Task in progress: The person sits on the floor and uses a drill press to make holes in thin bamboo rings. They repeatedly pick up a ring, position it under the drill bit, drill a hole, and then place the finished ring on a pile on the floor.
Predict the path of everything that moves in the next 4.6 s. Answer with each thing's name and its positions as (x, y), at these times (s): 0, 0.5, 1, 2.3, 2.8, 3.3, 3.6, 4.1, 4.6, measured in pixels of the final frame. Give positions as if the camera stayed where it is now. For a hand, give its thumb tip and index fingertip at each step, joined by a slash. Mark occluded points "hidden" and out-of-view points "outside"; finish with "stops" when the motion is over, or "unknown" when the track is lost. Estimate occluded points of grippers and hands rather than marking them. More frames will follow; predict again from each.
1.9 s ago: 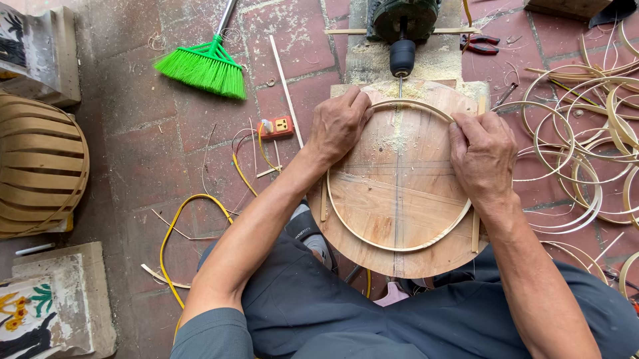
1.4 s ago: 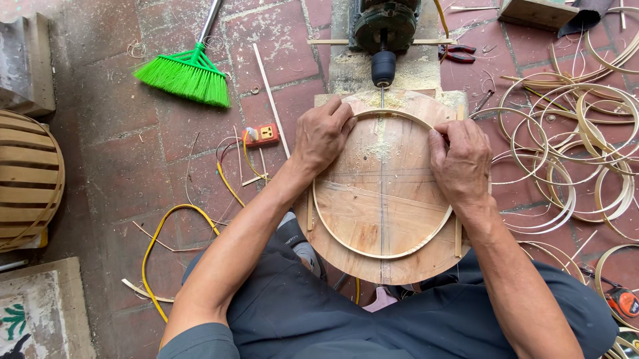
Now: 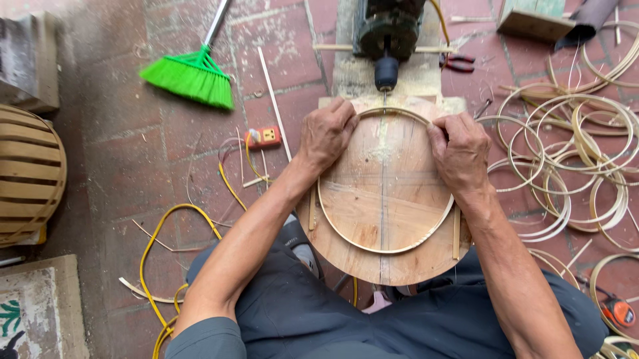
thin bamboo ring: (386, 181) (387, 191) (389, 208) (388, 184) (386, 185) (388, 186) (388, 186) (387, 181) (388, 189)
left hand: (358, 117)/(347, 121) (343, 149)/(330, 137) (371, 144)/(356, 129) (362, 122)/(350, 119) (360, 123)/(349, 118) (360, 121)/(349, 119) (362, 120)/(350, 118) (362, 114)/(349, 115) (352, 118)/(342, 124)
right hand: (429, 128)/(436, 128) (446, 172)/(454, 151) (418, 149)/(420, 137) (444, 149)/(449, 146) (435, 144)/(445, 146) (436, 144)/(447, 148) (438, 142)/(449, 147) (436, 137)/(446, 141) (454, 194)/(472, 184)

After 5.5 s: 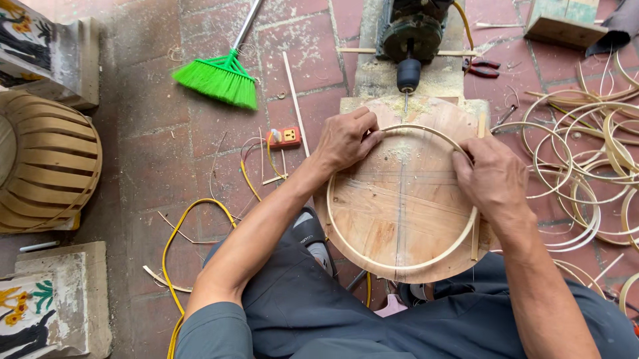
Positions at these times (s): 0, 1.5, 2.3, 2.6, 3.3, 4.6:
thin bamboo ring: (402, 196) (404, 191) (615, 117) hidden hidden hidden
thin bamboo ring: hidden hidden hidden hidden (563, 346) (427, 230)
left hand: (382, 133)/(368, 131) (371, 136)/(360, 136) (329, 85)/(330, 84) (321, 95)/(323, 88) (296, 121)/(298, 122) (405, 158)/(410, 134)
right hand: (454, 153)/(461, 147) (460, 148)/(465, 146) (587, 128)/(599, 123) unknown

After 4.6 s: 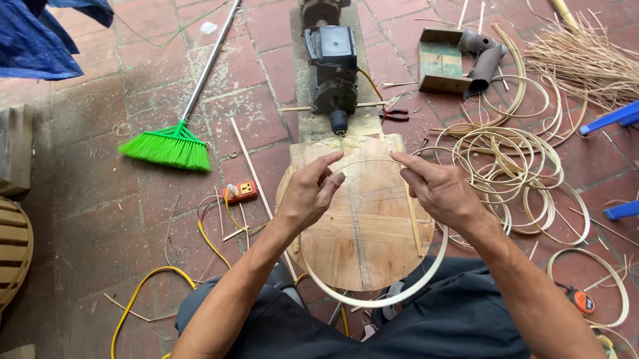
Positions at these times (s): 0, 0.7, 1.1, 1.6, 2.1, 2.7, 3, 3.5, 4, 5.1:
thin bamboo ring: (372, 232) (365, 215) (360, 215) (357, 209) stops
left hand: (345, 179)/(345, 161) (336, 169)/(330, 153) (327, 174)/(323, 168) (334, 161)/(326, 156) (331, 162)/(323, 159) (333, 162)/(325, 157) (334, 163)/(325, 159) (332, 160)/(325, 155) (331, 158)/(322, 156) (323, 167)/(313, 165)
right hand: (400, 179)/(393, 155) (406, 174)/(403, 156) (388, 173)/(393, 165) (375, 160)/(380, 157) (370, 157)/(376, 156) (374, 159)/(380, 155) (374, 158)/(380, 156) (374, 156)/(381, 156) (373, 155)/(379, 152) (391, 174)/(398, 177)

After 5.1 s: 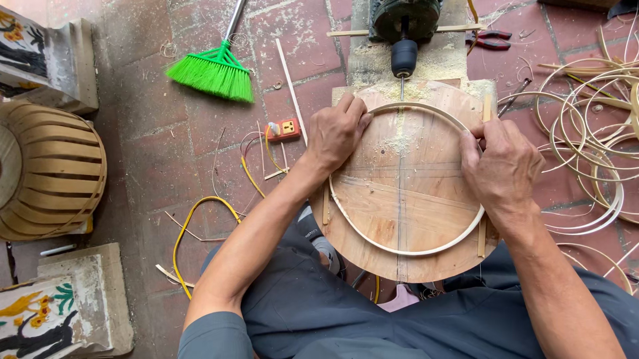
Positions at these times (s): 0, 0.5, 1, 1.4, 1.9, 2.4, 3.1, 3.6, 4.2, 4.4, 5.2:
thin bamboo ring: (406, 178) (405, 180) (408, 180) (408, 178) (409, 177) (410, 192) (410, 177) stops
left hand: (372, 116)/(359, 113) (374, 117)/(361, 113) (375, 116)/(362, 113) (375, 114)/(362, 111) (378, 109)/(364, 108) (357, 126)/(351, 121) (376, 117)/(364, 114) stops
right hand: (466, 135)/(476, 139) (459, 133)/(471, 141) (443, 117)/(454, 112) (441, 111)/(454, 112) (444, 109)/(455, 112) (459, 149)/(479, 131) (464, 124)/(474, 121) (453, 118)/(462, 116) (452, 113)/(464, 115) stops

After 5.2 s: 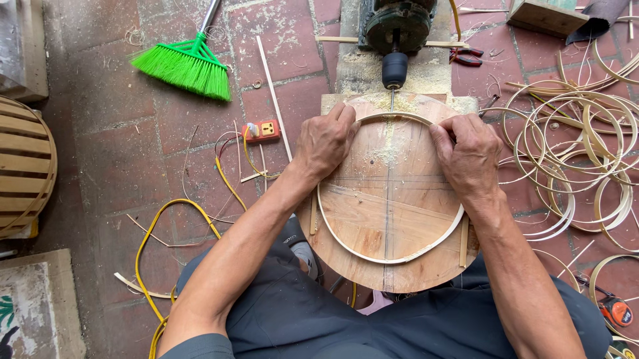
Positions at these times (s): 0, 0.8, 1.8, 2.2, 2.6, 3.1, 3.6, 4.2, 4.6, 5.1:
thin bamboo ring: (390, 187) (391, 207) (391, 192) (391, 187) (390, 188) (391, 188) (391, 188) (389, 192) (389, 193) (384, 197)
left hand: (358, 124)/(346, 123) (349, 154)/(339, 141) (359, 128)/(347, 126) (356, 124)/(343, 122) (354, 126)/(342, 124) (357, 125)/(342, 124) (356, 126)/(345, 125) (347, 120)/(341, 115) (332, 141)/(324, 136) (327, 136)/(340, 124)
right hand: (433, 127)/(444, 131) (443, 169)/(454, 159) (437, 142)/(447, 146) (435, 135)/(444, 134) (441, 143)/(449, 145) (441, 141)/(448, 146) (442, 141)/(450, 146) (439, 141)/(446, 131) (462, 194)/(471, 188) (457, 181)/(463, 175)

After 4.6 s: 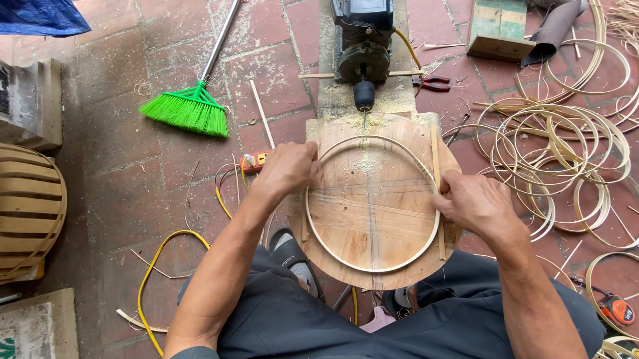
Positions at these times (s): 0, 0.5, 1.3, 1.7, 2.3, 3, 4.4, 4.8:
thin bamboo ring: (372, 203) (369, 207) (381, 232) (380, 230) (375, 194) (375, 200) stops
left hand: (318, 160)/(311, 157) (314, 156)/(324, 146) (351, 170)/(350, 165) (347, 172)/(352, 164) (327, 134)/(324, 141) (348, 149)/(335, 151) (341, 149)/(329, 150) (340, 149)/(328, 150)
right hand: (437, 198)/(445, 193) (431, 187)/(437, 182) (392, 172)/(414, 173) (389, 166)/(411, 168) (429, 160)/(429, 145) (417, 153)/(420, 148) (416, 144)/(417, 144) (429, 173)/(428, 156)

